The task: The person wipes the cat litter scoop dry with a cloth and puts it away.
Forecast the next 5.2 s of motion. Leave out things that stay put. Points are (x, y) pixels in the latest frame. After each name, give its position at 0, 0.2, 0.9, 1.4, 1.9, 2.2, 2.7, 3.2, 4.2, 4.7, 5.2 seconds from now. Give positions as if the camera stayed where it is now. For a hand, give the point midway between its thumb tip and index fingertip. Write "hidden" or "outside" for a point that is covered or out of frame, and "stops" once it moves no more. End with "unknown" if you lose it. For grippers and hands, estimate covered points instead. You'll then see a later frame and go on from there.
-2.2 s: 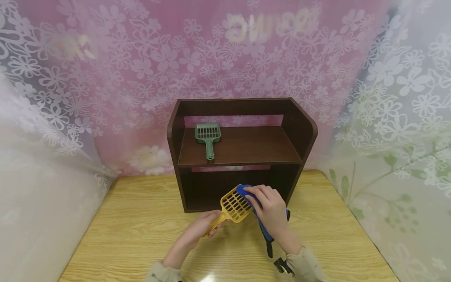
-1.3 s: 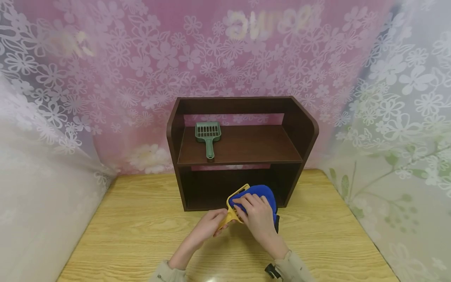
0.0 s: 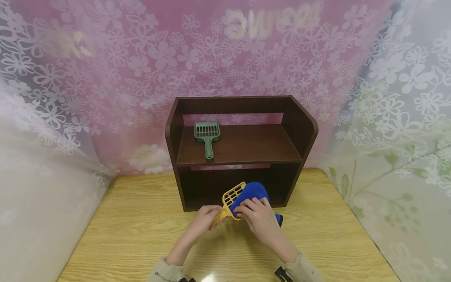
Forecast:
yellow cat litter scoop: (232, 204) (232, 204) (228, 203) (233, 201) (232, 199) (231, 200) (232, 200) (236, 202) (238, 202) (247, 212) (241, 219)
blue cloth with black trim: (252, 197) (253, 197) (257, 197) (255, 204) (252, 198) (255, 205) (261, 220) (261, 224) (259, 224) (260, 229) (270, 223)
left hand: (230, 211) (229, 211) (223, 210) (231, 211) (229, 211) (227, 211) (227, 211) (230, 212) (230, 212) (239, 221) (232, 223)
right hand: (240, 211) (242, 214) (255, 204) (246, 207) (246, 207) (251, 199) (269, 188) (271, 190) stops

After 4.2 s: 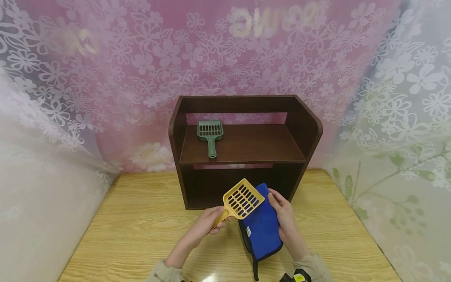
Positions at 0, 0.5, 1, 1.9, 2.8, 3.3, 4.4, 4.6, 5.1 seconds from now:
yellow cat litter scoop: (240, 202) (250, 212) (244, 218) (253, 227) (248, 221) (250, 216) (234, 195) (236, 194) (235, 189)
blue cloth with black trim: (261, 224) (263, 230) (273, 224) (259, 235) (264, 231) (249, 236) (253, 222) (249, 224) (240, 236)
left hand: (232, 211) (241, 221) (235, 223) (240, 227) (235, 223) (238, 219) (229, 206) (231, 206) (232, 202)
right hand: (272, 192) (271, 190) (271, 192) (252, 203) (259, 196) (254, 196) (268, 192) (264, 194) (254, 203)

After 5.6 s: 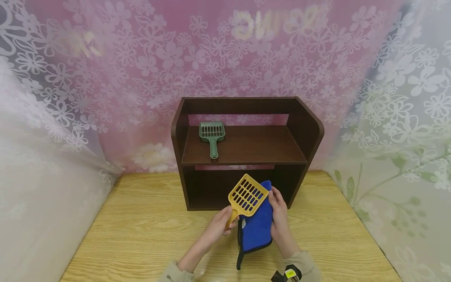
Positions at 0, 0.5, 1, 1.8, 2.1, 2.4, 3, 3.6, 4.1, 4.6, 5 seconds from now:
yellow cat litter scoop: (246, 199) (250, 198) (244, 202) (237, 199) (242, 195) (248, 190) (241, 144) (246, 129) (245, 133) stops
blue cloth with black trim: (256, 222) (244, 240) (260, 222) (274, 220) (275, 225) (273, 229) (271, 234) (272, 234) (270, 236) stops
left hand: (240, 209) (242, 208) (236, 213) (232, 211) (235, 208) (239, 201) (244, 158) (254, 140) (255, 142) stops
right hand: (273, 189) (259, 202) (278, 189) (294, 191) (293, 196) (291, 198) (286, 202) (287, 202) (285, 204) stops

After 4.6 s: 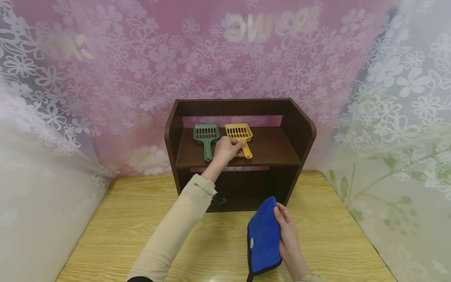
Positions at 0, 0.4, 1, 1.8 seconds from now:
blue cloth with black trim: (264, 237) (263, 237) (266, 236) (274, 237)
left hand: (249, 144) (248, 145) (247, 145) (242, 149)
right hand: (279, 205) (278, 205) (280, 204) (289, 206)

